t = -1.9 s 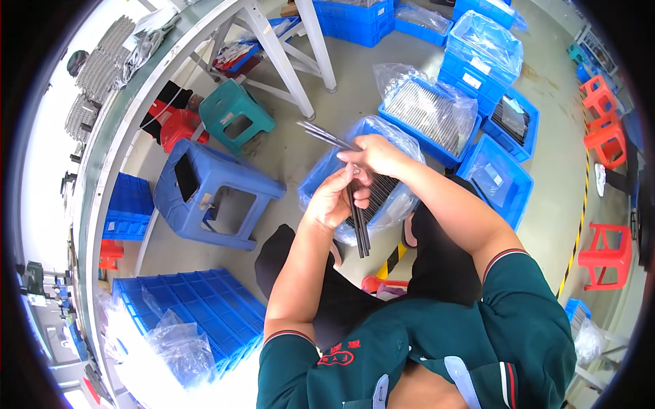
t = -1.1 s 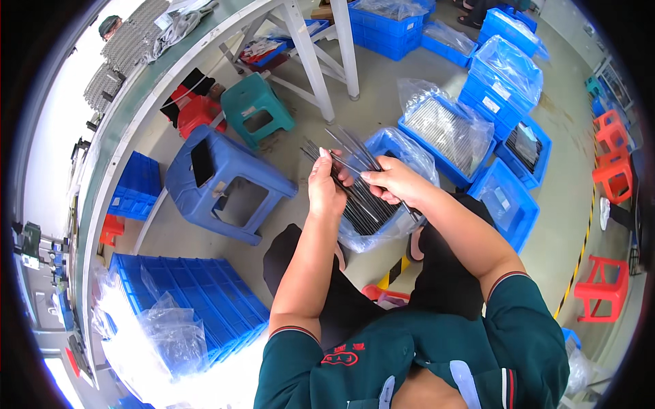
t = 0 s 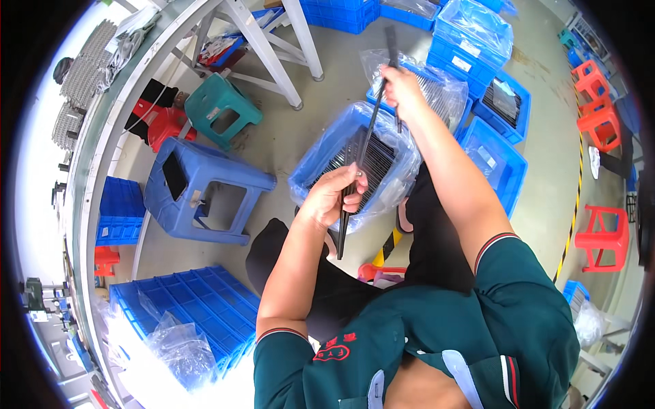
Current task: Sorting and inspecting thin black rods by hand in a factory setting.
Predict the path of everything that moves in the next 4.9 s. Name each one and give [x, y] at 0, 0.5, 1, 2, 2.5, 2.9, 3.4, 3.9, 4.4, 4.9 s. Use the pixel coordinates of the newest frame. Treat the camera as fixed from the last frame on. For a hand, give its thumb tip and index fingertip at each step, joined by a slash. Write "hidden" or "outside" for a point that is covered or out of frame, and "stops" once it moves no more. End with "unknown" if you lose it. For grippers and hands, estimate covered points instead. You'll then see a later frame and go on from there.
bundle of thin black rods: [347, 199] [343, 202] [292, 173] [340, 188] [336, 188] [329, 182] [293, 170] [315, 158] [350, 195] [342, 186]
bundle of thin black rods: [393, 77] [321, 130] [339, 151] [331, 113] [363, 100] [327, 123] [339, 152] [349, 169] [361, 119] [337, 129]
left hand: [351, 162]/[360, 178] [327, 149]/[342, 159] [262, 143]/[278, 144] [331, 147]/[345, 158] [329, 153]/[346, 163] [306, 146]/[326, 155] [262, 145]/[280, 143] [309, 138]/[324, 148] [348, 155]/[358, 172] [325, 147]/[341, 157]
right hand: [376, 70]/[378, 81] [321, 141]/[331, 147] [332, 157]/[335, 158] [326, 123]/[330, 134] [353, 95]/[358, 109] [324, 131]/[334, 140] [334, 159]/[335, 164] [322, 141]/[321, 150] [356, 85]/[360, 99] [329, 134]/[341, 144]

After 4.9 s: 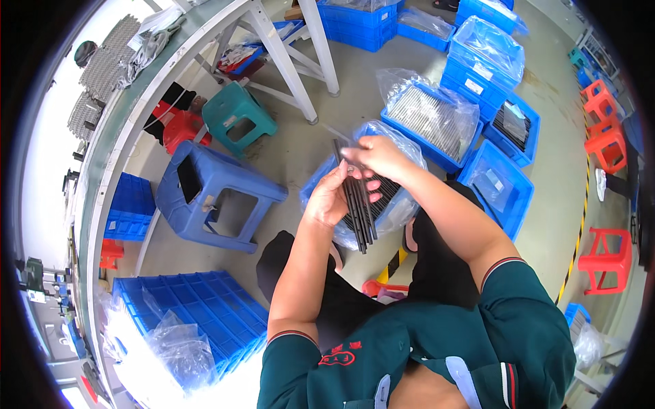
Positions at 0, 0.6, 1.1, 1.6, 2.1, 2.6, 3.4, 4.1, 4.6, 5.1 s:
bundle of thin black rods: [355, 202] [312, 183] [334, 182] [355, 204] [354, 204] [354, 114] [385, 165] hidden hidden hidden
bundle of thin black rods: [353, 146] [341, 172] [364, 191] hidden hidden hidden hidden hidden hidden hidden
single thin black rod: hidden hidden hidden hidden hidden [284, 167] [264, 186] [261, 189] [269, 183] [323, 164]
left hand: [341, 163]/[356, 174] [284, 155]/[302, 157] [324, 156]/[340, 165] [357, 168]/[365, 184] [342, 164]/[357, 177] [273, 164]/[291, 168] [251, 174]/[274, 199] [250, 176]/[271, 203] [258, 172]/[279, 190] [315, 156]/[326, 171]
right hand: [345, 151]/[356, 162] [348, 178]/[335, 168] [337, 165]/[331, 151] [361, 111]/[363, 125] [340, 154]/[352, 168] [332, 91]/[346, 104] [379, 166]/[388, 160] [389, 178]/[389, 174] [380, 151]/[380, 147] [502, 215]/[500, 211]

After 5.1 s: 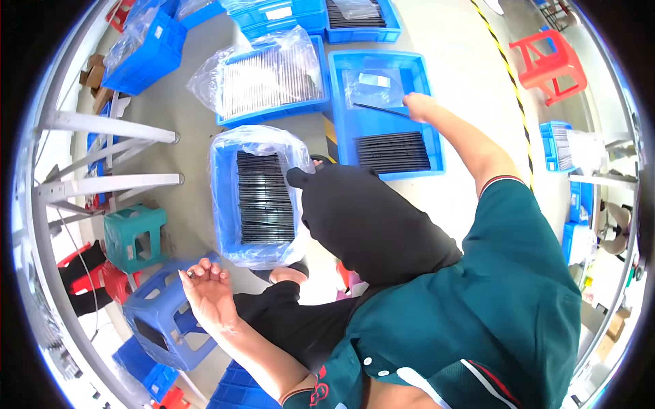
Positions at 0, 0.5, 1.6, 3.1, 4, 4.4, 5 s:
single thin black rod: [384, 110] [384, 129] hidden hidden hidden hidden hidden
bundle of thin black rods: hidden hidden [392, 145] [196, 243] [192, 234] [169, 191] [179, 200]
bundle of thin black rods: hidden hidden hidden hidden hidden [238, 261] [251, 284]
single thin black rod: [190, 273] [195, 255] [198, 255] [187, 277] [172, 264] hidden hidden
left hand: [179, 274]/[198, 275] [187, 255]/[202, 257] [188, 256]/[204, 257] [156, 292]/[163, 279] [176, 266]/[189, 258] [210, 248]/[231, 246] [207, 268]/[227, 259]
right hand: [412, 108]/[407, 104] [408, 139]/[401, 131] [412, 145]/[412, 141] [225, 260]/[231, 253] [204, 256]/[207, 251] [178, 216]/[188, 215] [187, 224]/[201, 218]

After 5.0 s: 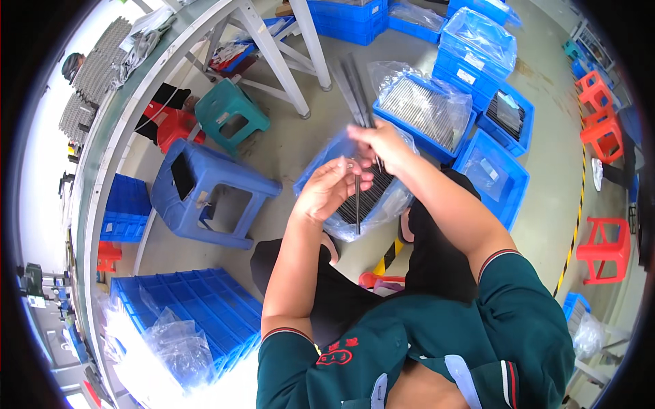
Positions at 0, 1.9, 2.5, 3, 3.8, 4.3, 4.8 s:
bundle of thin black rods: [362, 110] [344, 143] [346, 115] [368, 110] [339, 146] [343, 154] [343, 122]
bundle of thin black rods: [357, 199] [314, 160] [343, 193] [337, 198] [294, 174] [295, 171] [311, 167]
left hand: [344, 159]/[359, 169] [315, 144]/[328, 153] [339, 155]/[350, 168] [333, 162]/[355, 172] [267, 148]/[283, 148] [276, 143]/[291, 146] [309, 146]/[322, 157]
right hand: [351, 126]/[359, 135] [334, 155]/[339, 168] [338, 133]/[343, 141] [356, 118]/[361, 130] [342, 164]/[350, 169] [337, 165]/[346, 170] [340, 140]/[343, 144]

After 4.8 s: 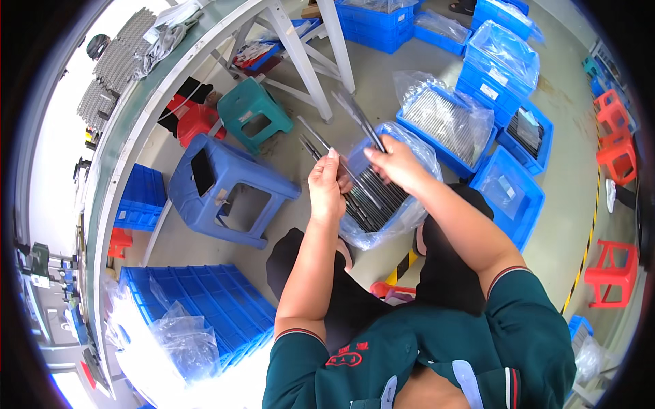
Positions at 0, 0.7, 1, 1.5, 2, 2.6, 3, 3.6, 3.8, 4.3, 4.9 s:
bundle of thin black rods: [368, 131] [406, 113] [355, 143] [369, 159] [365, 166] [364, 157] [378, 116] [356, 143] [350, 141] [370, 163] [369, 156]
bundle of thin black rods: [334, 174] [359, 205] [367, 217] [320, 181] [323, 174] [337, 169] [369, 203] [367, 213] [357, 208] [322, 182] [351, 176]
left hand: [333, 153]/[345, 165] [360, 171]/[371, 187] [358, 165]/[370, 180] [295, 151]/[310, 155] [310, 148]/[324, 155] [336, 151]/[345, 166] [375, 169]/[380, 185] [359, 164]/[371, 179] [343, 159]/[355, 174] [294, 152]/[309, 154] [349, 152]/[363, 165]
right hand: [364, 149]/[367, 153] [394, 111]/[397, 126] [355, 159]/[360, 166] [365, 171]/[372, 173] [361, 173]/[369, 179] [358, 156]/[360, 169] [371, 127]/[378, 137] [356, 153]/[367, 163] [356, 153]/[370, 160] [369, 176]/[371, 181] [362, 161]/[363, 174]

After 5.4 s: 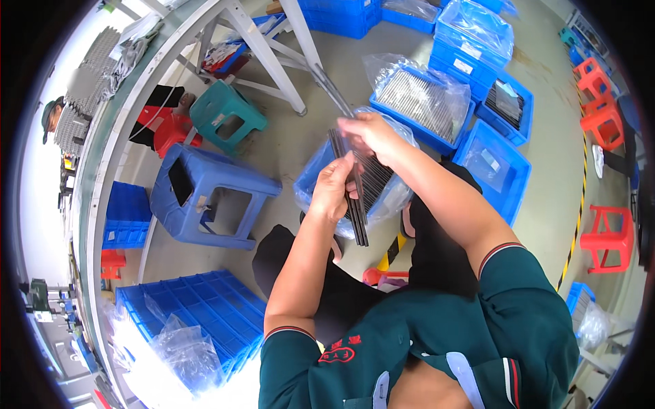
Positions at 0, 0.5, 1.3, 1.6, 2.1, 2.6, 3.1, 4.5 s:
bundle of thin black rods: [340, 104] [351, 127] [338, 155] [336, 155] [337, 108] [353, 100] [330, 120] [326, 161]
bundle of thin black rods: [350, 190] [341, 191] [295, 175] [296, 170] [332, 181] [348, 191] [343, 188] [320, 175]
left hand: [348, 153]/[355, 170] [328, 152]/[343, 168] [262, 151]/[280, 151] [282, 145]/[297, 148] [320, 145]/[332, 158] [347, 156]/[355, 172] [326, 150]/[340, 165] [317, 146]/[329, 157]
right hand: [342, 117]/[348, 128] [343, 129]/[351, 139] [343, 167]/[347, 174] [338, 164]/[340, 175] [339, 128]/[341, 139] [350, 107]/[354, 118] [338, 137]/[346, 146] [328, 141]/[326, 143]

